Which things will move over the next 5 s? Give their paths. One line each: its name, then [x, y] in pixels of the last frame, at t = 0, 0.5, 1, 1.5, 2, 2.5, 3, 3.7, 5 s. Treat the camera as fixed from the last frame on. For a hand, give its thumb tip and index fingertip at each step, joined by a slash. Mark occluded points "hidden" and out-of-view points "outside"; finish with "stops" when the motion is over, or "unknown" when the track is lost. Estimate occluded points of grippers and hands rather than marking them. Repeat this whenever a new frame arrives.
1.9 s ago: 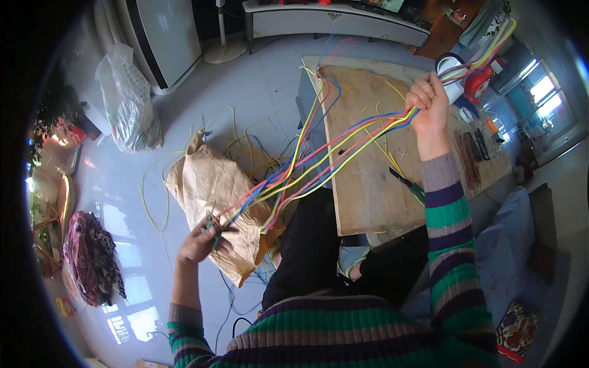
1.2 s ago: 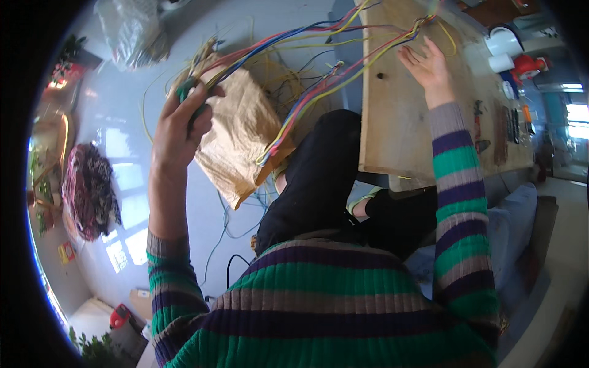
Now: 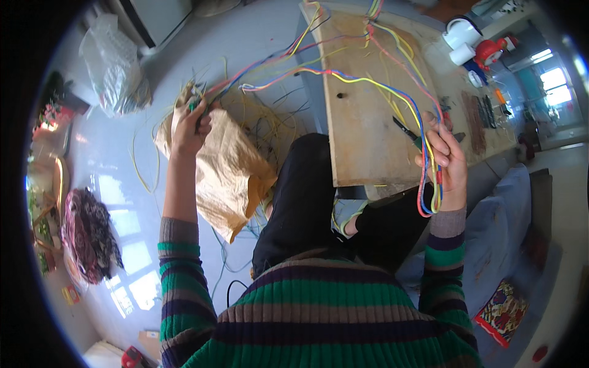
bundle of multicolored wires with green tape: [373, 55] [361, 49] [373, 50] [371, 46] [397, 45] [387, 66] [384, 68] [398, 81] [339, 63]
left hand: [201, 102]/[204, 99] [211, 115]/[210, 114] [335, 105]/[344, 77] [316, 106]/[319, 98] [241, 194]/[251, 192] [232, 176]/[235, 172] [261, 216]/[262, 210] [226, 217]/[223, 213] [238, 148]/[241, 154]
right hand: [441, 125]/[423, 114] [432, 126]/[410, 113] [385, 102]/[358, 93] [389, 81]/[378, 61] [402, 26]/[399, 25] [383, 95]/[365, 96] [380, 76]/[360, 91] [397, 87]/[384, 100] [369, 98]/[334, 92]

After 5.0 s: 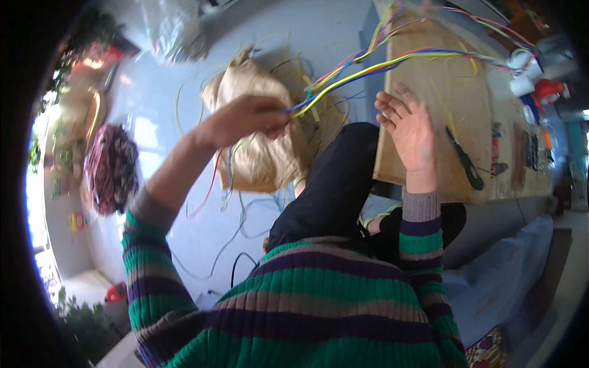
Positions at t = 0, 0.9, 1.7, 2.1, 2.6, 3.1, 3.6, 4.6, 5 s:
bundle of multicolored wires with green tape: [405, 57] [373, 100] [374, 137] [397, 131] [440, 142] [433, 37] outside [323, 48] [350, 81]
left hand: [285, 117]/[286, 124] [286, 90]/[288, 80] [221, 170]/[224, 166] [236, 162]/[238, 158] [299, 76]/[296, 74] [212, 30]/[218, 36] [210, 55]/[220, 61] [290, 75]/[289, 82] [341, 118]/[331, 111]
right hand: [428, 100]/[393, 85] [283, 118]/[272, 122] [285, 146]/[277, 153] [270, 156]/[264, 163] [266, 172]/[260, 177] [302, 91]/[301, 95] [331, 27]/[337, 23] [329, 90]/[334, 80] [339, 106]/[335, 97]

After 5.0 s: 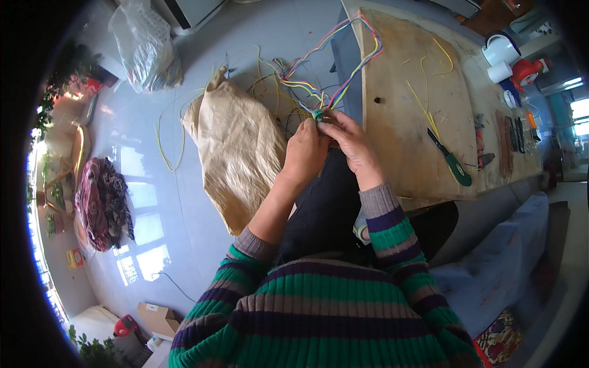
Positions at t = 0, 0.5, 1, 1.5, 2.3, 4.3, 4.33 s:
bundle of multicolored wires with green tape: [331, 97] [328, 95] [342, 83] [364, 74] [343, 88] [347, 92] [346, 94]
left hand: [325, 134]/[315, 128] [313, 122]/[301, 108] [260, 87]/[264, 85] [360, 83]/[365, 82] [334, 108]/[333, 93] [337, 114]/[341, 121] [337, 110]/[342, 119]
right hand: [322, 124]/[317, 114] [325, 128]/[318, 111] [379, 83]/[370, 69] [383, 112]/[391, 88] [347, 123]/[350, 122] [347, 130]/[352, 126] [350, 128]/[355, 125]

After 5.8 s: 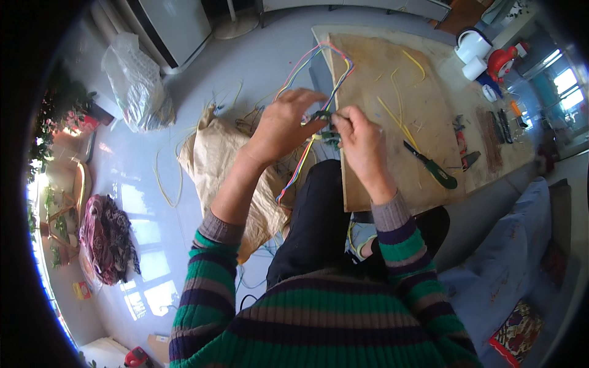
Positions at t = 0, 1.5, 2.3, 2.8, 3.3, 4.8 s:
bundle of multicolored wires with green tape: [322, 110] [315, 120] [331, 102] [327, 104] [329, 110] [315, 130]
left hand: [321, 115]/[320, 100] [339, 164]/[343, 153] [332, 133]/[341, 114] [329, 128]/[340, 113] [325, 144]/[337, 133] [334, 111]/[336, 118]
right hand: [335, 118]/[340, 118] [345, 116]/[347, 118] [340, 131]/[343, 130] [338, 135]/[343, 135] [332, 140]/[335, 139] [343, 134]/[347, 134]

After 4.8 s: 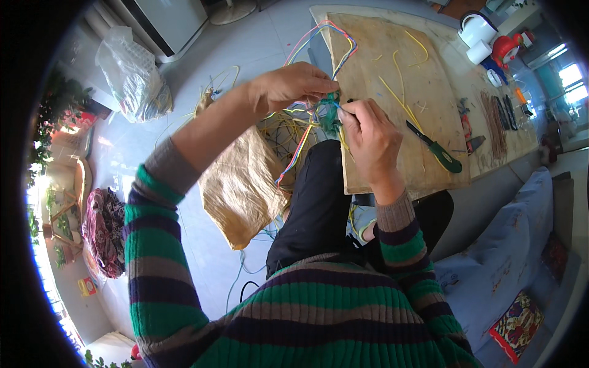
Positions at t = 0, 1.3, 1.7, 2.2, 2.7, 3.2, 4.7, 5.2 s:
bundle of multicolored wires with green tape: [313, 109] [316, 104] [322, 87] [328, 89] [314, 109] [314, 104] [325, 88] [318, 104]
left hand: [333, 88]/[335, 96] [353, 180]/[362, 161] [329, 104]/[330, 91] [333, 115]/[345, 98] [325, 82]/[328, 71] [338, 142]/[351, 122] [339, 119]/[345, 108] [332, 84]/[332, 73]
right hand: [342, 112]/[347, 112] [349, 98]/[349, 101] [345, 108]/[352, 107] [343, 117]/[350, 118] [348, 116]/[353, 117] [351, 103]/[357, 104] [345, 117]/[350, 118] [349, 117]/[354, 119]

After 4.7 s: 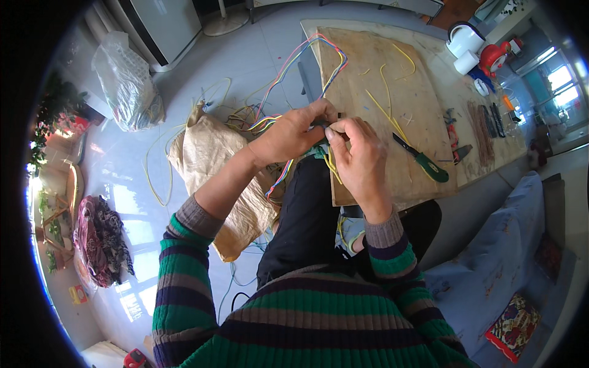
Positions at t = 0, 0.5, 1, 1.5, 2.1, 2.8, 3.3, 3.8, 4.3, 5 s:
bundle of multicolored wires with green tape: [313, 103] [307, 119] [304, 122] [305, 109] [309, 109] [312, 121] [305, 124] [309, 112] [312, 111] [316, 122]
left hand: [326, 133]/[332, 122] [319, 99]/[320, 88] [325, 158]/[330, 151] [308, 128]/[296, 109] [311, 117]/[305, 92] [324, 120]/[336, 100] [296, 109]/[298, 100] [311, 138]/[307, 127] [317, 134]/[306, 116] [325, 137]/[333, 123]
right hand: [332, 131]/[337, 132] [336, 130]/[341, 133] [333, 117]/[340, 119] [330, 119]/[335, 120] [328, 120]/[333, 122] [338, 123]/[342, 125] [340, 124]/[345, 128] [337, 124]/[342, 127] [335, 127]/[338, 129] [337, 136]/[341, 137]

